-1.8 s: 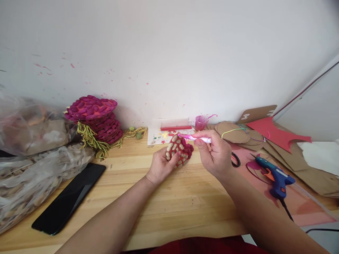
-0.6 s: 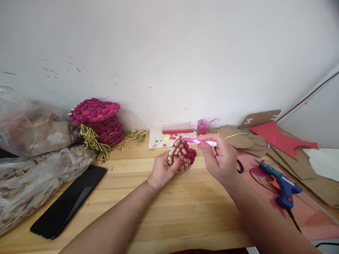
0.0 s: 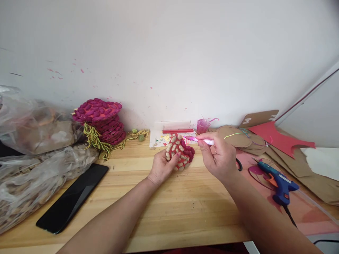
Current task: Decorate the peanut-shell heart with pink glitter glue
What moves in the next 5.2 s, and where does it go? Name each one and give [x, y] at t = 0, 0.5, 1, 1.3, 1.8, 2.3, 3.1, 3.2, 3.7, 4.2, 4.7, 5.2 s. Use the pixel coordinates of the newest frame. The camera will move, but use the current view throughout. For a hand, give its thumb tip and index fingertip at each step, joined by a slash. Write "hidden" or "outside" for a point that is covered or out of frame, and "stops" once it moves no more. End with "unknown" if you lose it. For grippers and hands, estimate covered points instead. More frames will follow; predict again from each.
pink glitter glue pen: [198, 140] [197, 137] [195, 132] [207, 134] [199, 141] [201, 140] [206, 141] [206, 141] [205, 140] [207, 138] stops

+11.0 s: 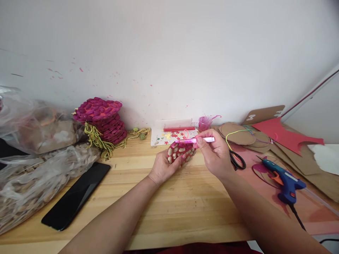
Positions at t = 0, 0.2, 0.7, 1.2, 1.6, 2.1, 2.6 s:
left hand: [186, 156]/[187, 154] [185, 155]/[186, 156] [183, 152]/[185, 148] [182, 152]/[184, 147] [181, 152]/[183, 147] [185, 153]/[185, 150] [186, 153]/[186, 149]

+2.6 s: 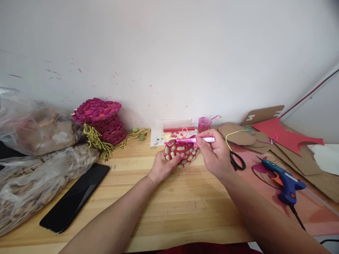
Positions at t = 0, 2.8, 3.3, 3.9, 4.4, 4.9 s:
left hand: [186, 154]/[186, 149] [186, 157]/[184, 157] [186, 155]/[185, 156] [185, 156]/[185, 155] stops
right hand: [199, 138]/[198, 139] [192, 133]/[196, 136] [195, 133]/[197, 137] stops

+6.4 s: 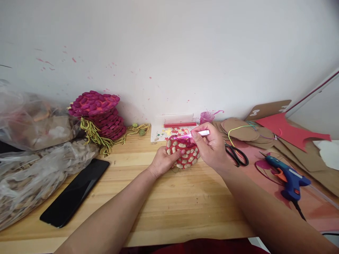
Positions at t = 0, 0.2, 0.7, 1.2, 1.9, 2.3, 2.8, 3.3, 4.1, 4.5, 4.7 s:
right hand: [194, 131]/[195, 133] [195, 130]/[196, 132] [195, 130]/[196, 132] [193, 133]/[195, 135] [193, 131]/[195, 133] [191, 133]/[193, 135] [190, 134]/[191, 136] [191, 134]/[191, 134] [189, 137]/[189, 137] [190, 135]/[191, 136] [191, 134]/[191, 136]

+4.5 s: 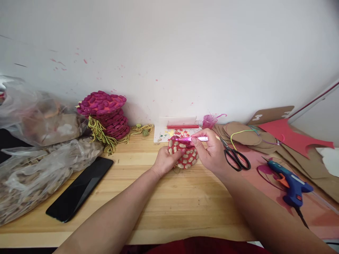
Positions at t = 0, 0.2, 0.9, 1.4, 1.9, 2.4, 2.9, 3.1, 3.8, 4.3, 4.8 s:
right hand: [195, 137]/[195, 138] [195, 136]/[195, 138] [191, 141]/[191, 141] [191, 142]/[192, 142] [190, 142]/[191, 143] [189, 143]/[189, 143] [193, 140]/[193, 140] [192, 140]/[192, 140] [194, 138]/[195, 138] stops

